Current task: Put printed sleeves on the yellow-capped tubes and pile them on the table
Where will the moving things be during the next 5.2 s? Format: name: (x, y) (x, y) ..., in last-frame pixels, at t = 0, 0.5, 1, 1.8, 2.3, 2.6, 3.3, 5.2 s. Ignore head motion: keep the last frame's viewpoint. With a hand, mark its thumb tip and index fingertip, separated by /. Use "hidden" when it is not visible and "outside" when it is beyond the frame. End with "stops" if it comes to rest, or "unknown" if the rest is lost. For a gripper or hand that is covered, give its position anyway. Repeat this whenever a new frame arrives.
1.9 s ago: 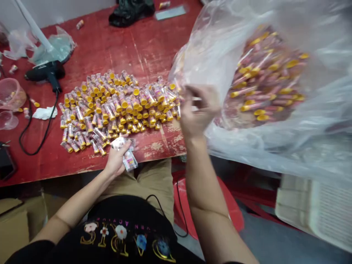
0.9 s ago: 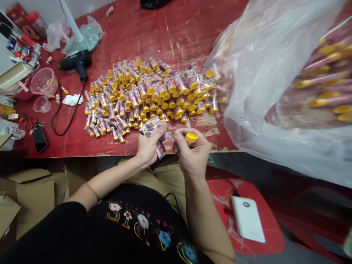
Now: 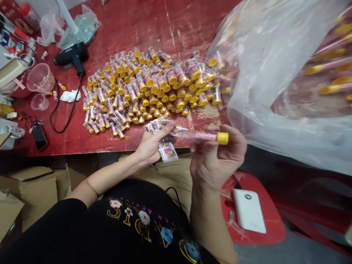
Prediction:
stack of printed sleeves: (163, 139) (163, 142) (162, 141) (163, 144) (164, 147) (163, 147) (163, 150) (161, 140)
yellow-capped tube: (206, 136) (209, 141) (200, 147) (204, 151) (195, 148) (185, 144) (184, 143) hidden
printed sleeve: (180, 133) (178, 134) (174, 128) (177, 129) (173, 130) (179, 128) (182, 140) hidden
left hand: (178, 120)/(171, 115) (178, 124)/(173, 120) (186, 131)/(174, 129) (179, 129)/(172, 128) (182, 135)/(176, 133) (184, 134)/(174, 132) (191, 159)/(185, 138) (175, 123)/(162, 129)
right hand: (207, 140)/(218, 130) (213, 145)/(223, 138) (197, 151)/(212, 149) (205, 152)/(213, 149) (194, 154)/(204, 146) (180, 158)/(194, 148) (179, 154)/(193, 144) outside

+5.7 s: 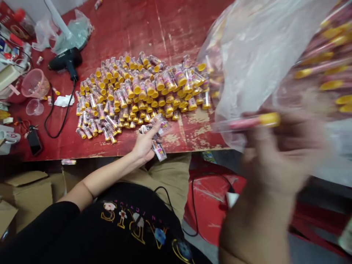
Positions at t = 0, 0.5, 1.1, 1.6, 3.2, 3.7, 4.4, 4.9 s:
stack of printed sleeves: (155, 140) (146, 148) (143, 154) (130, 164) (85, 125) (175, 144) (143, 150) (142, 152)
yellow-capped tube: (246, 123) (179, 146) (167, 148) (138, 153) hidden hidden hidden hidden
yellow-capped tube: hidden hidden hidden hidden hidden (304, 102) (185, 148) (195, 154)
printed sleeve: hidden (149, 131) (149, 137) (136, 150) hidden hidden hidden hidden
left hand: (170, 120)/(159, 127) (153, 123)/(147, 134) (156, 132)/(149, 138) (133, 143)/(136, 153) (93, 116)/(95, 109) (195, 125)/(181, 130) (160, 136)/(156, 140) (154, 129)/(147, 141)
right hand: (255, 122)/(270, 111) (184, 151)/(193, 142) (168, 158)/(178, 150) (144, 163)/(141, 152) unknown

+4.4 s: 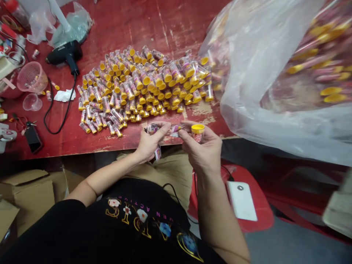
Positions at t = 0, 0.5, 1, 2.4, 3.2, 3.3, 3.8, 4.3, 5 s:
stack of printed sleeves: (155, 138) (153, 141) (157, 143) (159, 139) (151, 124) (150, 126) (150, 127) (152, 135) (181, 143)
yellow-capped tube: (196, 133) (214, 135) (209, 137) (177, 128) hidden hidden hidden hidden hidden
large translucent plastic bag of tubes: (286, 77) (286, 77) (286, 77) (286, 77) (286, 77) (286, 77) (286, 77) outside outside
left hand: (175, 121)/(166, 128) (167, 116)/(157, 130) (174, 120)/(164, 135) (180, 121)/(173, 120) (165, 120)/(158, 118) (164, 121)/(157, 119) (163, 121)/(154, 120) (160, 114)/(155, 116) (198, 119)/(194, 126)
right hand: (178, 129)/(182, 130) (223, 137)/(214, 125) (210, 140)/(221, 128) (183, 131)/(186, 128) unknown

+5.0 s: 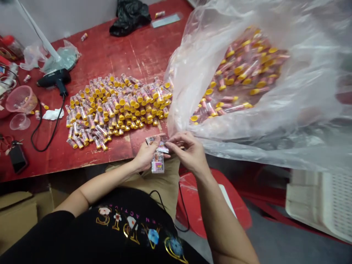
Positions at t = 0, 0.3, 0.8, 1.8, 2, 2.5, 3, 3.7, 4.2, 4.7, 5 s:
stack of printed sleeves: (157, 154) (153, 157) (145, 147) (145, 153) (146, 156) (140, 154) (141, 154) (139, 152) (133, 142) (138, 141) (141, 141)
yellow-capped tube: hidden hidden hidden (174, 149) (168, 150) (164, 150) (156, 146) (153, 139) (152, 94) hidden hidden
printed sleeve: (163, 147) (164, 150) (164, 142) (157, 143) (153, 141) (150, 137) (155, 140) (151, 137) (151, 93) hidden hidden
left hand: (165, 134)/(166, 139) (167, 142)/(166, 147) (158, 133)/(155, 141) (153, 139)/(156, 148) (159, 138)/(155, 149) (152, 139)/(150, 148) (158, 147)/(155, 151) (155, 146)/(152, 153) (142, 127)/(141, 127) (148, 125)/(145, 134) (155, 131)/(151, 135)
right hand: (165, 144)/(169, 145) (167, 141)/(169, 143) (196, 126)/(185, 131) (176, 157)/(189, 149) (172, 161)/(177, 150) (171, 156)/(174, 153) (158, 160)/(166, 148) (156, 146)/(161, 143) (155, 95)/(155, 91) (202, 95)/(212, 99) (165, 130)/(167, 127)

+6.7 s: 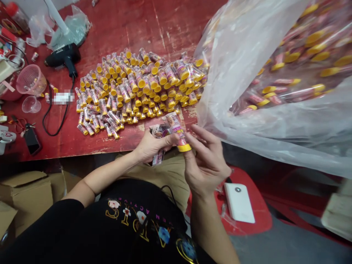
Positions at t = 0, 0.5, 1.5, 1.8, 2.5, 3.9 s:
stack of printed sleeves: (158, 142) (157, 139) (146, 132) (155, 132) (158, 140) (162, 142)
yellow-capped tube: (178, 133) (175, 127) hidden hidden hidden hidden
yellow-capped tube: hidden hidden hidden hidden (202, 137) (186, 136)
printed sleeve: hidden hidden hidden hidden (173, 124) (183, 130)
left hand: (187, 134)/(171, 141) (185, 133)/(172, 139) (155, 112)/(151, 117) (171, 111)/(161, 122) (171, 111)/(159, 129) (194, 136)/(176, 141)
right hand: (182, 147)/(186, 134) (180, 135)/(187, 131) unknown

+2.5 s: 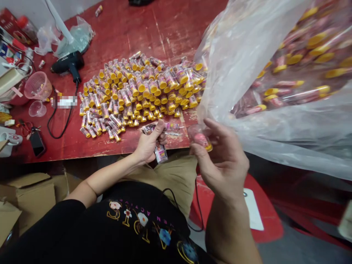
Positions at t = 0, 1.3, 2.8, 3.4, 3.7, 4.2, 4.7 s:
stack of printed sleeves: (157, 142) (161, 145) (153, 133) (151, 140) (156, 145) stops
yellow-capped tube: (201, 139) (185, 139) hidden hidden hidden hidden hidden
yellow-capped tube: hidden hidden (281, 84) (204, 131) (212, 131) (217, 144) (191, 142)
printed sleeve: (172, 127) (181, 132) hidden hidden hidden hidden hidden
printed sleeve: hidden hidden hidden (165, 127) (175, 133) (171, 134) (168, 126)
left hand: (170, 115)/(159, 132) (191, 139)/(176, 144) (166, 114)/(160, 122) (161, 115)/(154, 131) (171, 120)/(160, 137) (174, 122)/(163, 137) (179, 129)/(167, 135)
right hand: (190, 142)/(202, 123) (188, 154)/(199, 138) (239, 83)/(245, 86) (207, 127)/(200, 120) (224, 134)/(222, 118) (221, 148)/(235, 132) (192, 154)/(205, 143)

